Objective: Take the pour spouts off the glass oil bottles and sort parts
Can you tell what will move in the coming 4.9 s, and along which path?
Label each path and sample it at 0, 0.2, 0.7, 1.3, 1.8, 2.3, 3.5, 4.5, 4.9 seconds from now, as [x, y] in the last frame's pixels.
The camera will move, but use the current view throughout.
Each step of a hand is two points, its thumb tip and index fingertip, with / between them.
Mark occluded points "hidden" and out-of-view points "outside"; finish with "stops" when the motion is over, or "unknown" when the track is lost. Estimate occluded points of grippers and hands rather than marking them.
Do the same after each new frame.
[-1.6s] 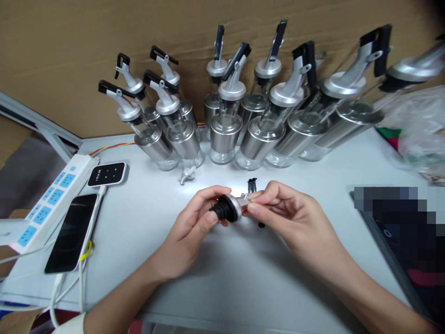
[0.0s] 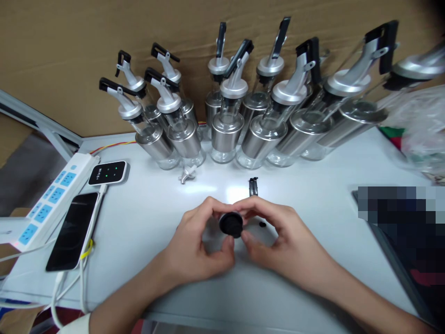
assembled silver pour spout with black lever: [232, 223] [232, 229] [234, 225] [233, 224] [226, 232] [242, 185] [257, 230] [242, 222] [230, 223]
left hand: [231, 237]/[237, 215] [232, 247]/[239, 228] [230, 244]/[247, 221] [233, 241]/[238, 228] [225, 240]/[233, 243] [249, 228]/[259, 222] [254, 239]/[259, 230] [239, 219]/[248, 196] [229, 214]/[230, 189]
right hand: [240, 234]/[231, 220] [242, 245]/[236, 231] [245, 242]/[243, 230] [245, 237]/[248, 237] [259, 222]/[246, 207] [255, 175]/[250, 168] [275, 231]/[257, 198] [252, 233]/[245, 204] [252, 255]/[238, 229]

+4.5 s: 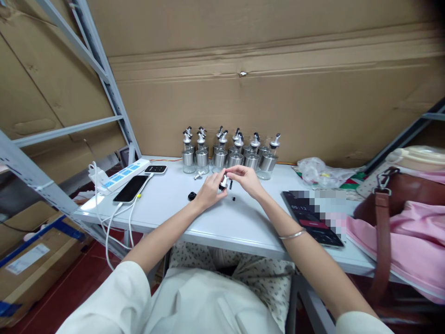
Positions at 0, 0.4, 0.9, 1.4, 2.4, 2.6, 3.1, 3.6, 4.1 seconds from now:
assembled silver pour spout with black lever: [224, 182] [219, 179] [223, 181] [233, 170] hidden hidden [284, 81] [258, 124] [233, 166]
glass oil bottle with steel sleeve: hidden hidden hidden hidden hidden [253, 142] [260, 117] [227, 190] [229, 196]
left hand: [224, 188]/[227, 169] [220, 185]/[221, 168] [220, 190]/[225, 172] [221, 183]/[220, 165] [227, 193]/[233, 186] [226, 193]/[234, 186] [237, 204]/[224, 168] [234, 207]/[227, 187] [237, 210]/[227, 190]
right hand: [226, 175]/[225, 172] [224, 176]/[222, 178] [227, 177]/[221, 179] [234, 162]/[233, 166] [252, 137]/[254, 135] [252, 140]/[254, 135] [266, 85]/[270, 84] [231, 154]/[233, 165] [225, 143]/[237, 168]

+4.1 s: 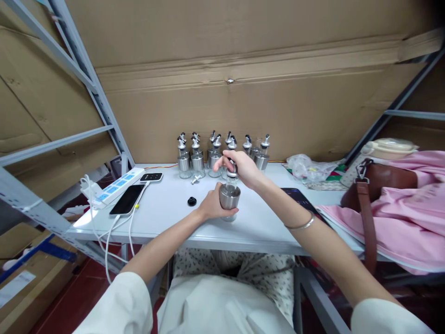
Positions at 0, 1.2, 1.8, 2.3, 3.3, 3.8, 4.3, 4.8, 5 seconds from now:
assembled silver pour spout with black lever: [232, 169] [238, 168] [251, 147] [246, 143] stops
glass oil bottle with steel sleeve: [229, 198] [228, 188] [245, 168] [244, 164] stops
silver spout body: [196, 179] [196, 179] [196, 179] [196, 179] [192, 182] [199, 176] [220, 180] [223, 185] [226, 190]
left hand: [236, 210]/[225, 192] [234, 201]/[223, 178] [212, 187]/[215, 177] [211, 188]/[217, 179] [217, 197]/[221, 192] [218, 198]/[222, 191] [222, 186]/[218, 190] [228, 193]/[221, 193] [229, 198]/[220, 198]
right hand: [221, 147]/[234, 170] [229, 175]/[228, 160] [244, 153]/[247, 140] [240, 154]/[250, 139] [192, 185]/[191, 182] [197, 182]/[195, 178] [221, 176]/[223, 177] [224, 184]/[227, 185] [225, 187]/[229, 189]

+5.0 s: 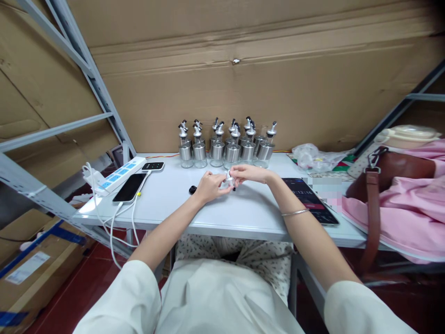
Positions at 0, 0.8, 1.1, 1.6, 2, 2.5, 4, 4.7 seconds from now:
silver spout body: [228, 179] [225, 176] [224, 175] [227, 177] [228, 179] [229, 178] [234, 162] [237, 160]
black ribbed stopper: [193, 190] [193, 190] [193, 190] [193, 190] [193, 190] [193, 190] [214, 175] [217, 169]
small black plug: [234, 189] [233, 189] [236, 186] [230, 173] [230, 174] [231, 171] hidden hidden
left hand: [231, 187]/[222, 187] [226, 186]/[218, 186] [226, 186]/[218, 186] [227, 188]/[221, 186] [228, 189]/[223, 187] [227, 188]/[224, 185] [214, 178]/[216, 175] [214, 171]/[216, 168]
right hand: [228, 176]/[231, 179] [236, 193]/[234, 189] [238, 190]/[238, 186] [232, 175]/[233, 171] [231, 173]/[231, 173] [230, 170]/[230, 172] [232, 155]/[227, 159] [241, 145]/[231, 155]

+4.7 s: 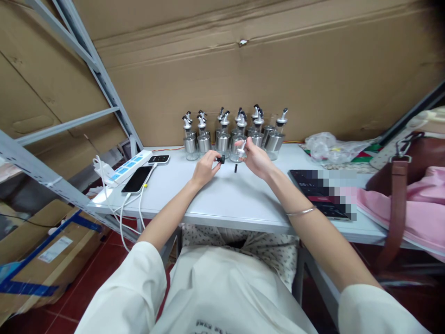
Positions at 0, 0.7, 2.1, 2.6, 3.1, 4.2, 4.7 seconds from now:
silver spout body: [241, 150] [230, 153] [228, 157] [230, 156] [229, 158] hidden hidden
left hand: [218, 163]/[220, 160] [219, 158]/[220, 158] [220, 158]/[222, 157] [227, 160]/[219, 161] [222, 160]/[223, 159] [225, 167]/[222, 165] [223, 171]/[220, 174]
right hand: [246, 135]/[235, 146] [235, 147]/[229, 149] [230, 157]/[233, 155] [230, 156]/[230, 155] [226, 163]/[225, 156] [228, 168]/[223, 158] [229, 171]/[223, 163]

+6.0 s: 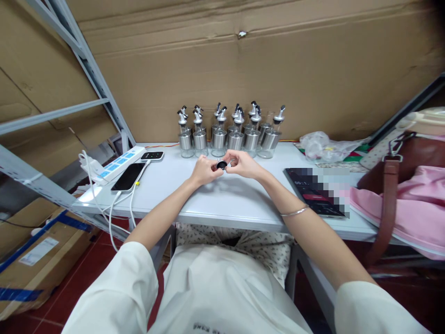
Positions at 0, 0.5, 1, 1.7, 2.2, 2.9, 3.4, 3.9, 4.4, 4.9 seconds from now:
black spout lever: [232, 168] [232, 168] [232, 168] [234, 168] [229, 158] [226, 160] [227, 159] [228, 158] [224, 157] [225, 155]
left hand: [220, 170]/[214, 173] [222, 166]/[220, 163] [220, 167]/[223, 160] [220, 170]/[223, 166] [218, 172]/[225, 156] [219, 172]/[225, 150] [219, 171]/[227, 155] [219, 171]/[226, 149] [218, 171]/[226, 155] [218, 171]/[225, 151]
right hand: [226, 170]/[225, 165] [225, 168]/[230, 158] [227, 160]/[225, 160] [236, 166]/[239, 170] [233, 162]/[234, 163] [227, 170]/[230, 168] [229, 168]/[233, 166] [232, 168]/[235, 164] [227, 164]/[230, 158] [226, 160]/[229, 159]

